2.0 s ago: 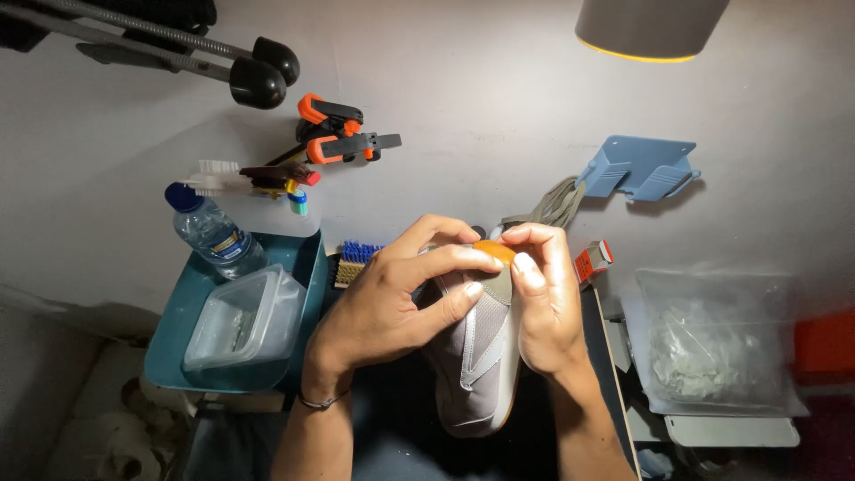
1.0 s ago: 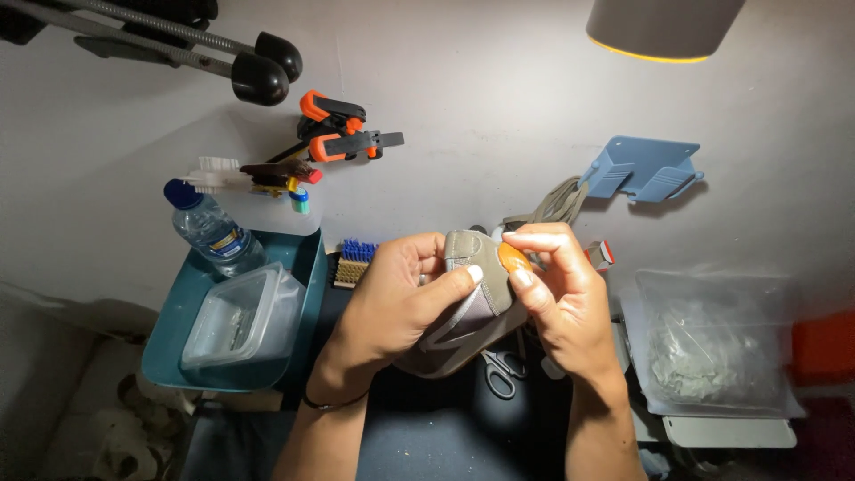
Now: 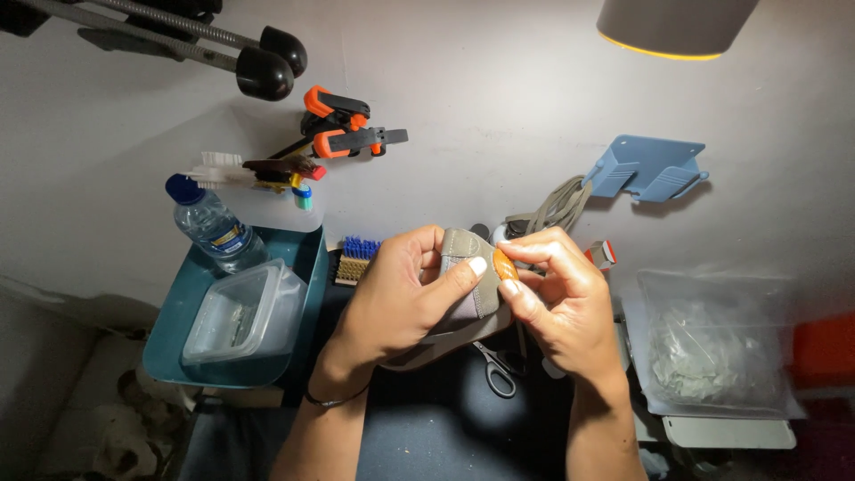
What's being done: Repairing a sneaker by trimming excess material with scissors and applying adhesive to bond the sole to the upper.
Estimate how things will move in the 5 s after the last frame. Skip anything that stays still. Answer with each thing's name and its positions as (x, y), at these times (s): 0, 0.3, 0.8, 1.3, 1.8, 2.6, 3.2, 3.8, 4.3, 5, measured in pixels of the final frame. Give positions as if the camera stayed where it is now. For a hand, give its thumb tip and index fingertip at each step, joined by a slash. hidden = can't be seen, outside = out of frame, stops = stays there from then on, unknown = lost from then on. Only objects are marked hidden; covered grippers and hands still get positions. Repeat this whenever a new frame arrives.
grey sneaker with orange sole: (460, 302) (462, 296) (464, 296) (464, 301) (454, 308) (505, 349) (537, 385) (491, 373) (506, 387) outside
left hand: (487, 260)/(475, 265) (489, 260)/(477, 265) (486, 275)/(468, 279) (488, 273)/(475, 281) (480, 253)/(472, 261) (507, 267)/(476, 299) (494, 326)/(486, 313) (496, 416)/(430, 358) (530, 469)/(429, 376) outside/(672, 422)
right hand: (507, 283)/(505, 251) (511, 273)/(507, 247) (505, 287)/(509, 249) (507, 291)/(507, 258) (495, 316)/(504, 246) (524, 387)/(551, 306) (555, 455)/(601, 406) (498, 480)/(569, 423) outside/(594, 428) outside

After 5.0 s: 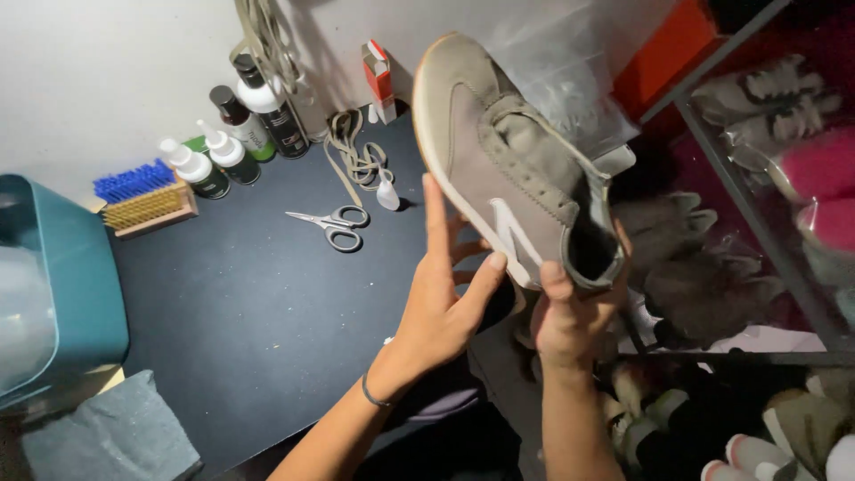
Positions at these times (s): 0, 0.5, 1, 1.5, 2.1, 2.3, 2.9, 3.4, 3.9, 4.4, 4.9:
grey sneaker with orange sole: (514, 167) (582, 270) (555, 251) (546, 228) (536, 224) (528, 224) stops
grey sneaker with orange sole: hidden hidden hidden hidden hidden hidden (589, 222) (610, 238) (638, 225) (325, 245) (196, 301)
left hand: (501, 258)/(422, 178) (523, 319)/(527, 282) (532, 315)/(533, 282) (538, 315)/(533, 275) (537, 309)/(532, 273) (531, 293)/(526, 265) (529, 294)/(525, 266) (528, 298)/(525, 269) (509, 283)/(509, 252) (100, 295)/(86, 230) (112, 253)/(169, 238)
right hand: (540, 255)/(613, 211) (597, 304)/(644, 284) (556, 265)/(595, 254) (549, 232)/(574, 221) (531, 220)/(568, 218) (584, 235)/(591, 217) (581, 224)/(590, 219) (621, 267)/(632, 256) (688, 295)/(718, 276) (432, 286)/(436, 255) (270, 255)/(220, 185)

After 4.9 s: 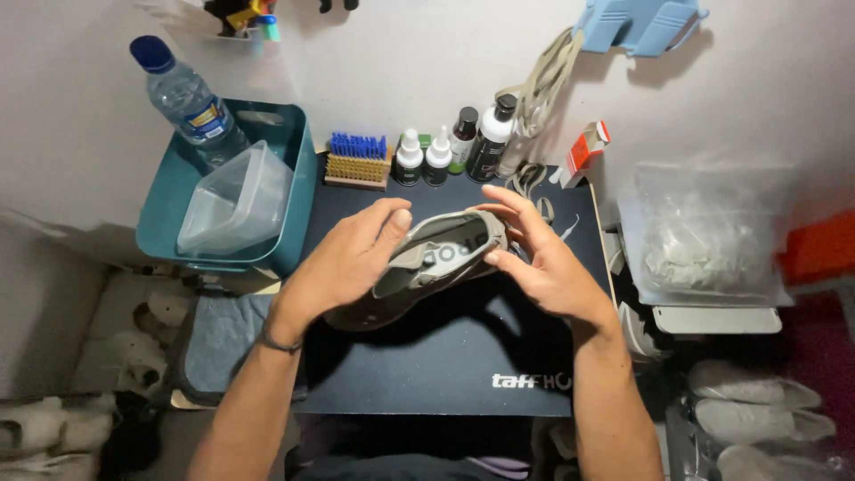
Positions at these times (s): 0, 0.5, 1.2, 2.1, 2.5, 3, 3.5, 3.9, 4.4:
left hand: (409, 207)/(415, 209) (412, 191)/(419, 201) (435, 216)/(446, 192) (445, 234)/(457, 195) (426, 215)/(451, 188) stops
right hand: (484, 259)/(481, 189) (460, 188)/(453, 165) (471, 204)/(462, 195) (474, 195)/(467, 198) (488, 187)/(475, 191) (478, 197)/(468, 187) (470, 204)/(460, 195) (473, 205)/(467, 192) (477, 196)/(463, 191)

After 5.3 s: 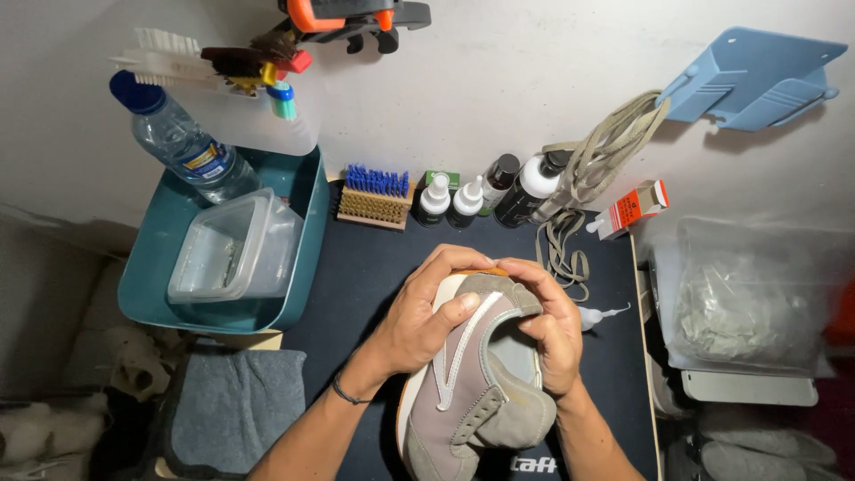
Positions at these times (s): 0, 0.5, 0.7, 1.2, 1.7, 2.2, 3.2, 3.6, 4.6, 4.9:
grey sneaker with orange sole: (468, 377) (467, 380) (472, 386) (474, 394) (479, 389) (465, 406) (445, 388) (443, 385) (452, 392) (454, 393)
left hand: (474, 296)/(490, 264) (467, 289)/(480, 262) (485, 335)/(485, 270) (491, 344)/(493, 288) (474, 312)/(501, 265) (467, 304)/(511, 281) (489, 313)/(493, 290) (465, 302)/(483, 269) (444, 294)/(482, 295) (447, 292)/(479, 294)
right hand: (523, 327)/(502, 268) (510, 333)/(505, 273) (517, 335)/(513, 276) (520, 345)/(516, 286) (542, 313)/(513, 265) (512, 339)/(522, 289) (505, 308)/(501, 292) (510, 297)/(505, 289) (610, 334)/(605, 358) (573, 325)/(606, 314)

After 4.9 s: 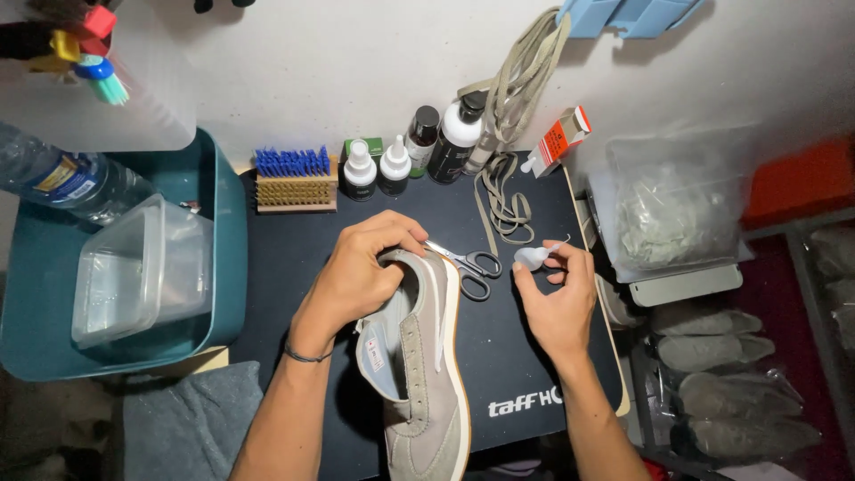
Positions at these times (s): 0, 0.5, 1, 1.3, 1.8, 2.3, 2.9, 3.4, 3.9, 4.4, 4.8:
small glue bottle with thin nozzle: (533, 257) (514, 284) (517, 291) (507, 295) (505, 297) (504, 304) (505, 305) (503, 304) (499, 308) (500, 312) (507, 311)
left hand: (390, 265)/(422, 259) (382, 262)/(415, 259) (382, 259)/(411, 258) (372, 262)/(408, 258) (383, 259)/(408, 259) (378, 262)/(406, 256) (374, 267)/(402, 253) (369, 273)/(403, 255) (371, 273)/(402, 256) (367, 275)/(402, 257) (364, 278)/(404, 256)
right hand: (523, 267)/(551, 250) (506, 288)/(513, 281) (511, 294)/(521, 283) (503, 295)/(511, 284) (505, 295)/(514, 290) (509, 302)/(514, 295) (509, 300)/(513, 297) (504, 303)/(509, 296) (497, 304)/(504, 296) (496, 308)/(506, 306) (503, 310)/(513, 305)

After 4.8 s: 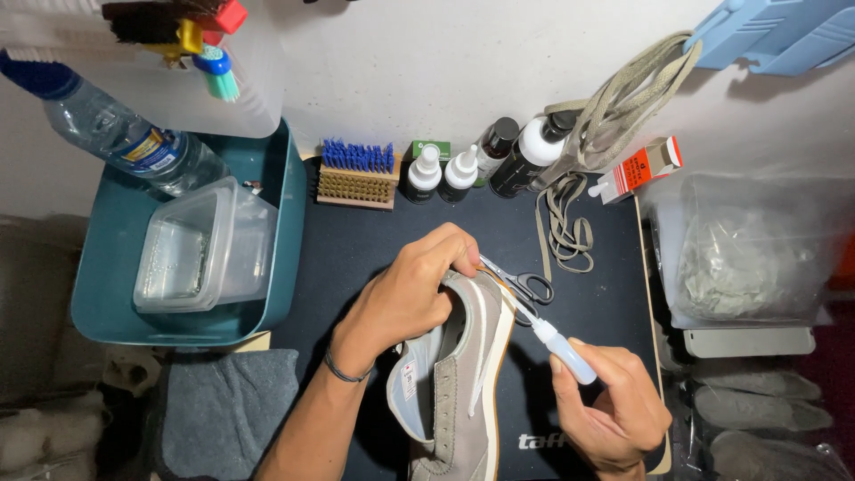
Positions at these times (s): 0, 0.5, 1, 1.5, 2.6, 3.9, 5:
grey sneaker with orange sole: (456, 381) (461, 388) (461, 389) (460, 389) (461, 389) (462, 399) (460, 421)
small glue bottle with thin nozzle: (564, 350) (585, 359) (576, 357) (582, 362) (580, 363) (592, 305) (604, 313)
left hand: (418, 289)/(464, 274) (415, 299)/(462, 287) (418, 301)/(460, 288) (417, 298)/(457, 289) (422, 296)/(459, 287) (447, 307)/(497, 297) (495, 311)/(502, 299)
right hand: (562, 349)/(575, 346) (581, 361)/(596, 355) (573, 358)/(588, 354) (580, 360)/(596, 360) (581, 361)/(595, 359) (579, 312)/(596, 298) (604, 336)/(643, 365)

